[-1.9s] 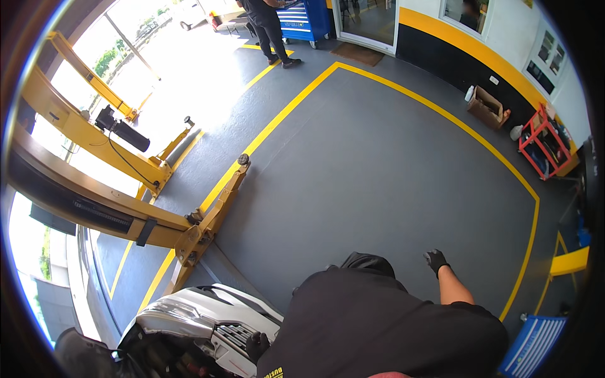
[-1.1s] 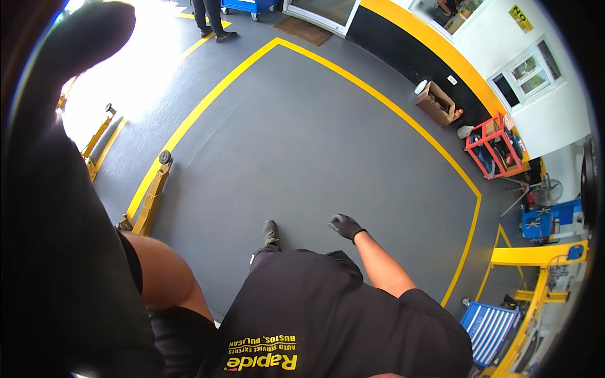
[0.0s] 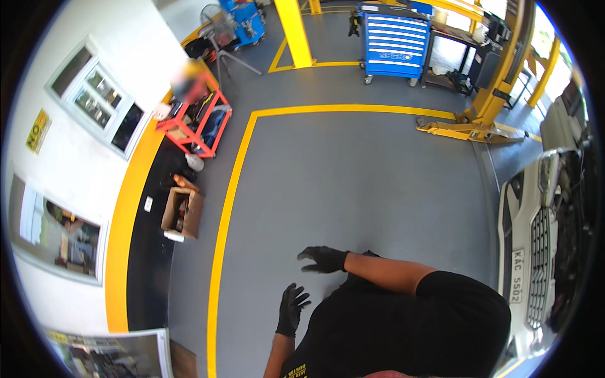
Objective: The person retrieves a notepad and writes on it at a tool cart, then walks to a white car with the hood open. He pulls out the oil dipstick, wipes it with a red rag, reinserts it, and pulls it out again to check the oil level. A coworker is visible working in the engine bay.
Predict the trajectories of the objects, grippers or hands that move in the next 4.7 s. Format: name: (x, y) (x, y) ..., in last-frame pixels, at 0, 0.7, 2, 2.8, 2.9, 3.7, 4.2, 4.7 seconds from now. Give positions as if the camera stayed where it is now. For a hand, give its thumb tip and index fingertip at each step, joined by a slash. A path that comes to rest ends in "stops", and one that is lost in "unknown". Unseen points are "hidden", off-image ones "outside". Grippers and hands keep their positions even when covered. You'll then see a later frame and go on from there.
left hand: (291, 289)/(297, 285) (337, 125)/(341, 129) (373, 59)/(369, 62) (378, 51)/(379, 53) (378, 52)/(375, 55) (388, 46)/(391, 45) (374, 61)/(371, 66) (385, 45)/(383, 48)
right hand: (303, 270)/(299, 258) (340, 145)/(334, 131) (408, 83)/(404, 88) (417, 56)/(416, 59) (421, 59)/(418, 62) (425, 55)/(425, 57) (426, 76)/(425, 77) (424, 65)/(424, 67)

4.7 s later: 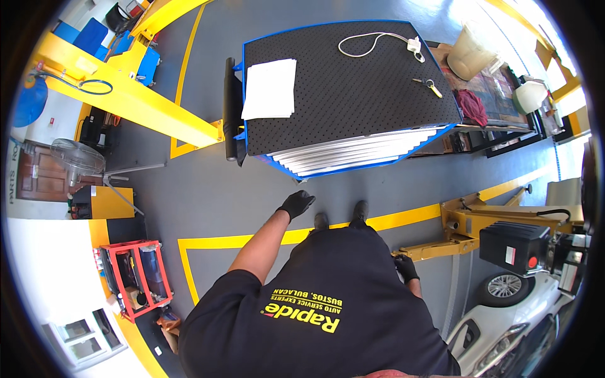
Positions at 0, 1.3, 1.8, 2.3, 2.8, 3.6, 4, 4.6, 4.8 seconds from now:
white paper sheet with printed back: (269, 89) (269, 89) (275, 83) (275, 86) (254, 101) (202, 302) (188, 348) outside outside
left hand: (313, 200)/(311, 200) (294, 129)/(278, 118) (289, 111)/(273, 94) (275, 99)/(273, 97) (242, 126)/(239, 120) (208, 330)/(206, 333) (196, 364)/(196, 357) outside outside
right hand: (393, 260)/(392, 260) (401, 191)/(399, 189) (410, 241)/(408, 240) (410, 207)/(409, 208) (358, 194)/(352, 185) (199, 299)/(198, 299) (185, 341)/(189, 342) (186, 358)/(191, 352) (186, 339)/(189, 333)

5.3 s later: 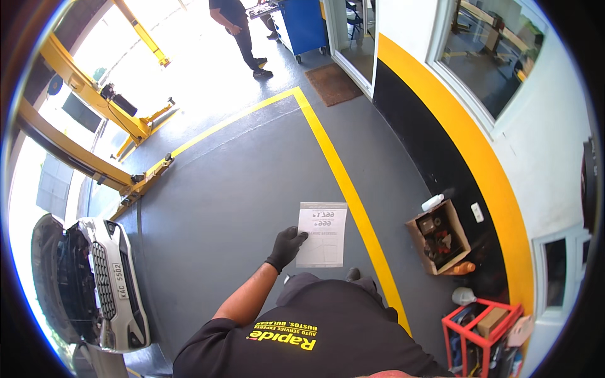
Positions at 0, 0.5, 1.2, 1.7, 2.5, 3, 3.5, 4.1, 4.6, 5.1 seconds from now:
white paper sheet with printed back: (321, 234) (279, 121) (269, 97) (268, 52) (270, 46) (269, 7) outside stops
pen with coiled cord: hidden hidden hidden hidden hidden hidden (320, 15) outside outside outside
left hand: (305, 234)/(305, 236) (275, 133)/(276, 134) (264, 102)/(265, 105) (265, 54)/(263, 58) (267, 47)/(268, 49) (264, 11)/(264, 12) outside (273, 0)/(273, 1) outside outside
right hand: (399, 297)/(399, 296) (376, 164)/(376, 166) (339, 64)/(341, 69) (323, 38)/(326, 41) (282, 15)/(285, 17) (298, 24)/(299, 25) (320, 14)/(324, 13) outside outside outside

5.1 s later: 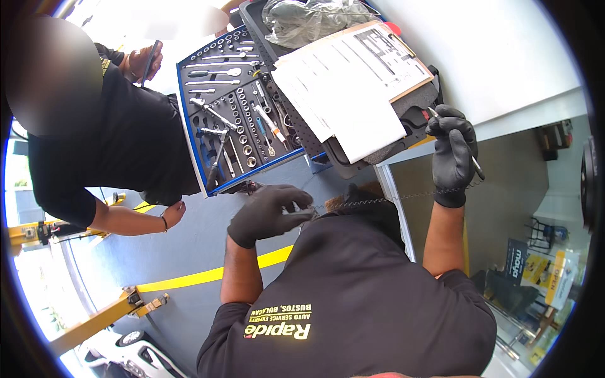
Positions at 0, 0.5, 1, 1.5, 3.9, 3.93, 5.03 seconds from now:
pen with coiled cord: (458, 144) (398, 90) (368, 73) (376, 83) (361, 73) (365, 71) (351, 81)
left hand: (306, 214)/(308, 200) (299, 170)/(287, 167) (319, 122)/(282, 101) (323, 101)/(290, 83) (333, 117)/(281, 91) (333, 117)/(281, 91) (330, 114)/(274, 99)
right hand: (455, 132)/(444, 120) (367, 91)/(369, 85) (341, 83)/(338, 78) (354, 84)/(347, 88) (328, 77)/(320, 66) (333, 78)/(325, 68) (334, 93)/(331, 88)

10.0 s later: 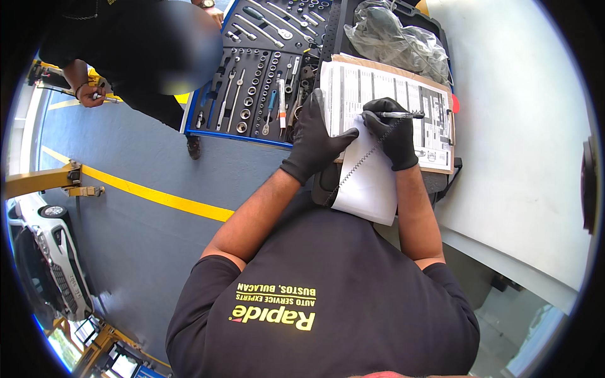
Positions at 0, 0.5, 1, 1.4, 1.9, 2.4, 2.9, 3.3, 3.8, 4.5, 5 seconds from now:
pen with coiled cord: (392, 114) (391, 115) (388, 113) (386, 112) (386, 112) (389, 113) (391, 112) (390, 113) (407, 117) (396, 122) (394, 121)
left hand: (353, 134)/(322, 90) (348, 138)/(307, 88) (342, 136)/(305, 88) (339, 137)/(300, 86) (338, 134)/(301, 88) (343, 137)/(304, 88) (344, 138)/(304, 89) (343, 136)/(305, 90) stops
right hand: (365, 116)/(366, 112) (361, 117)/(362, 114) (356, 115)/(358, 112) (354, 111)/(356, 108) (355, 112)/(356, 109) (357, 113)/(359, 111) (359, 113)/(361, 111) (359, 113)/(362, 112) (370, 112)/(373, 109) (366, 120)/(367, 114) (365, 120)/(367, 116)

